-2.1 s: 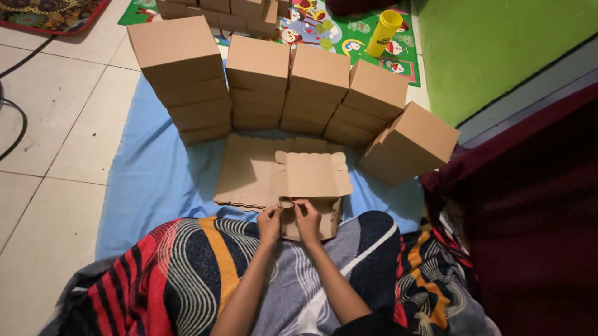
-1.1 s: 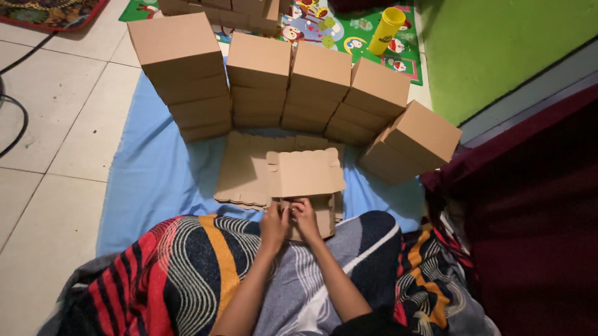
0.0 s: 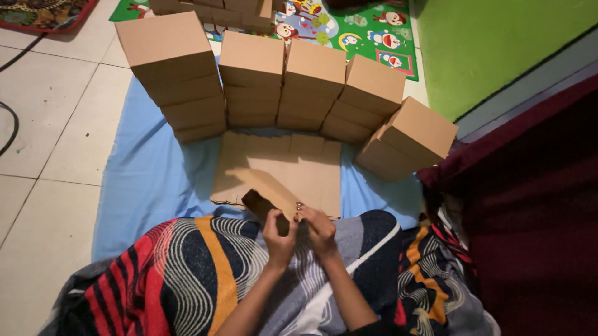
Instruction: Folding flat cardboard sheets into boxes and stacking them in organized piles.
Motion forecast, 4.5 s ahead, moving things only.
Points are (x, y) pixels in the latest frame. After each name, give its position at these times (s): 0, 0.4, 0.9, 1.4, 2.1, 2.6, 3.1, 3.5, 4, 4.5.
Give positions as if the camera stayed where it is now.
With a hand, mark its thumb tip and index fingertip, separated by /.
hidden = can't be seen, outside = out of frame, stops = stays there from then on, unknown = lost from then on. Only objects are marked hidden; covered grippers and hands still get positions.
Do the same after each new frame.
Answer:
brown cardboard box: (273, 204) (271, 199) (269, 201) (269, 201) (275, 199) (299, 206) (304, 206) (304, 203) (307, 207) (307, 208)
left hand: (296, 218)/(288, 213) (289, 216)/(288, 216) (287, 220)/(290, 213) (290, 224)/(295, 215) (288, 222)/(296, 208) (261, 205)/(265, 194) (272, 205)/(277, 202) (281, 207)/(284, 206) (287, 211)/(290, 210) (291, 219)/(289, 216)
right hand: (305, 213)/(299, 213) (311, 207)/(305, 208) (304, 216)/(304, 215) (302, 217)/(302, 214) (301, 210)/(312, 200) (335, 189)/(332, 171) (281, 213)/(286, 215) (301, 212)/(305, 203) (302, 214)/(298, 215) (299, 220)/(300, 215)

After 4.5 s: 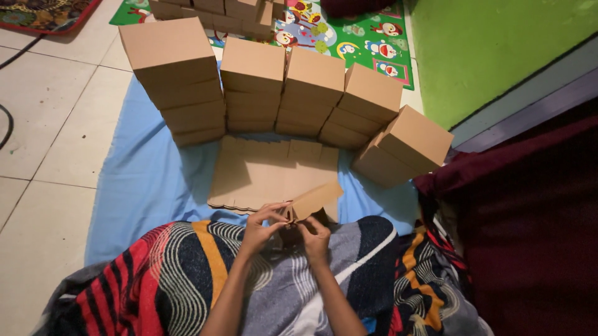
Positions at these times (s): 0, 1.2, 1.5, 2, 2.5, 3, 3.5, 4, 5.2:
brown cardboard box: (305, 213) (303, 216) (302, 214) (300, 216) (293, 220) (291, 217) (290, 215) (290, 207) (436, 133)
left hand: (289, 223)/(287, 221) (273, 220)/(275, 198) (275, 223)/(273, 199) (279, 217)/(265, 212) (279, 229)/(260, 218) (279, 224)/(260, 214) (276, 225)/(265, 210) (275, 213)/(263, 199) (254, 214)/(233, 202)
right hand: (297, 224)/(298, 219) (331, 195)/(332, 200) (332, 186)/(329, 200) (323, 207)/(328, 207) (317, 214)/(324, 212) (315, 214)/(321, 212) (309, 216)/(314, 204) (310, 216)/(319, 195) (462, 140)/(461, 142)

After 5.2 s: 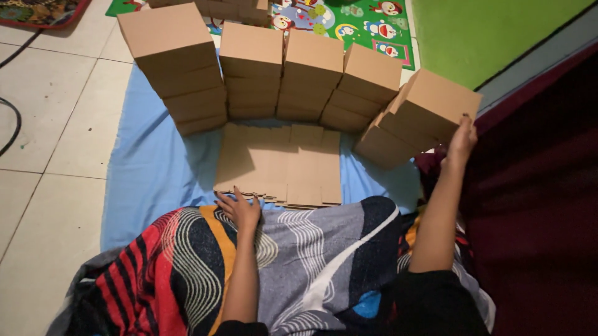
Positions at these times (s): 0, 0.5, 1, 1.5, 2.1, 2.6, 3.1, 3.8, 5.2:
brown cardboard box blank: (278, 164) (278, 164) (278, 164) (278, 164) (274, 166) (273, 166) (271, 166) (272, 170) (305, 177)
left hand: (257, 198)/(235, 187) (261, 200)/(239, 186) (262, 203)/(242, 187) (269, 212)/(253, 191) (268, 208)/(255, 191) (266, 207)/(256, 192) (261, 192)/(232, 184) (268, 203)/(219, 199) (277, 195)/(276, 195)
right hand: (463, 114)/(463, 116) (459, 112)/(459, 122) (319, 197)/(321, 186) (300, 209)/(300, 192) (311, 194)/(302, 188) (312, 190)/(305, 188) (315, 192)/(308, 193) (340, 172)/(336, 172) (282, 225)/(285, 208)

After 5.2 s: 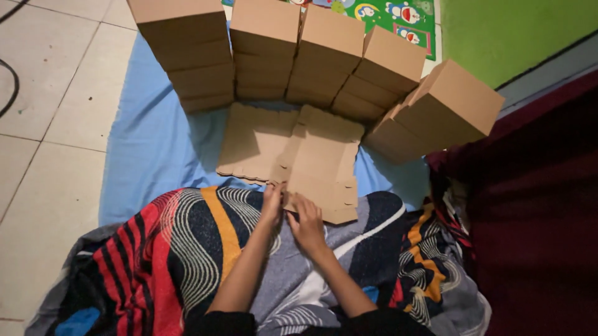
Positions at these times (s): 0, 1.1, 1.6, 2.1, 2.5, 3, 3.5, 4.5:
brown cardboard box blank: (318, 166) (316, 163) (315, 165) (313, 164) (314, 164) (314, 165) (306, 165) (298, 162)
left hand: (282, 182)/(281, 182) (271, 188)/(272, 187) (279, 191)/(276, 193) (281, 194)/(279, 193) (285, 195)/(282, 192) (281, 194)/(279, 197) (286, 191)/(275, 183) (315, 203)/(313, 208)
right hand: (287, 213)/(292, 196) (289, 195)/(287, 193) (292, 189)/(292, 193) (290, 191)/(290, 193) (293, 194)/(287, 189) (345, 184)/(351, 182) (337, 198)/(337, 206) (343, 194)/(339, 194)

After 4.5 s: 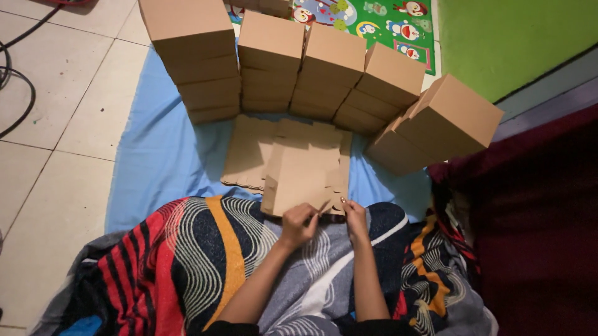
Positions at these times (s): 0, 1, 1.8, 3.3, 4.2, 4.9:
brown cardboard box blank: (302, 171) (300, 171) (297, 170) (299, 172) (300, 175) (288, 183)
left hand: (318, 213)/(316, 217) (317, 214)/(316, 212) (313, 212)/(311, 209) (314, 216)/(312, 218) (306, 208)/(306, 214) (315, 175)/(308, 166)
right hand: (345, 204)/(341, 204) (324, 213)/(324, 210) (324, 211)/(323, 208) (311, 199)/(327, 196) (309, 200)/(335, 188) (306, 218)/(310, 186)

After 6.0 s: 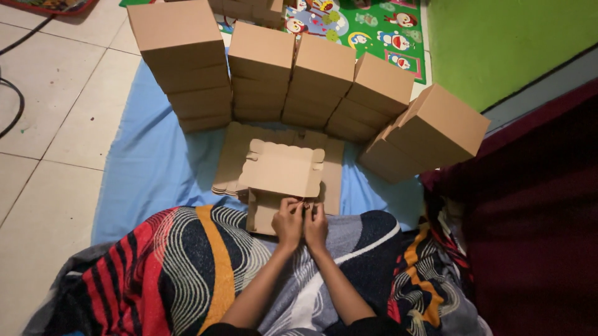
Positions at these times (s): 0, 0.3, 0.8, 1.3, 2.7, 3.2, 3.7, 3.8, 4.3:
brown cardboard box blank: (282, 190) (286, 192) (285, 193) (286, 195) (305, 194) (315, 191) (313, 191) (312, 191) (305, 195)
left hand: (302, 206)/(297, 203) (302, 210)/(304, 206) (302, 216)/(306, 207) (304, 216)/(307, 208) (276, 204)/(277, 205) (283, 208)/(286, 202) (283, 203)/(282, 202) (281, 202)/(281, 203) (276, 201)/(277, 200)
right hand: (306, 209)/(308, 209) (312, 207)/(313, 205) (313, 208)/(317, 206) (315, 207)/(316, 206) (302, 200)/(302, 192) (292, 181)/(296, 180) (298, 188)/(298, 183) (294, 192)/(293, 189) (288, 201)/(287, 199)

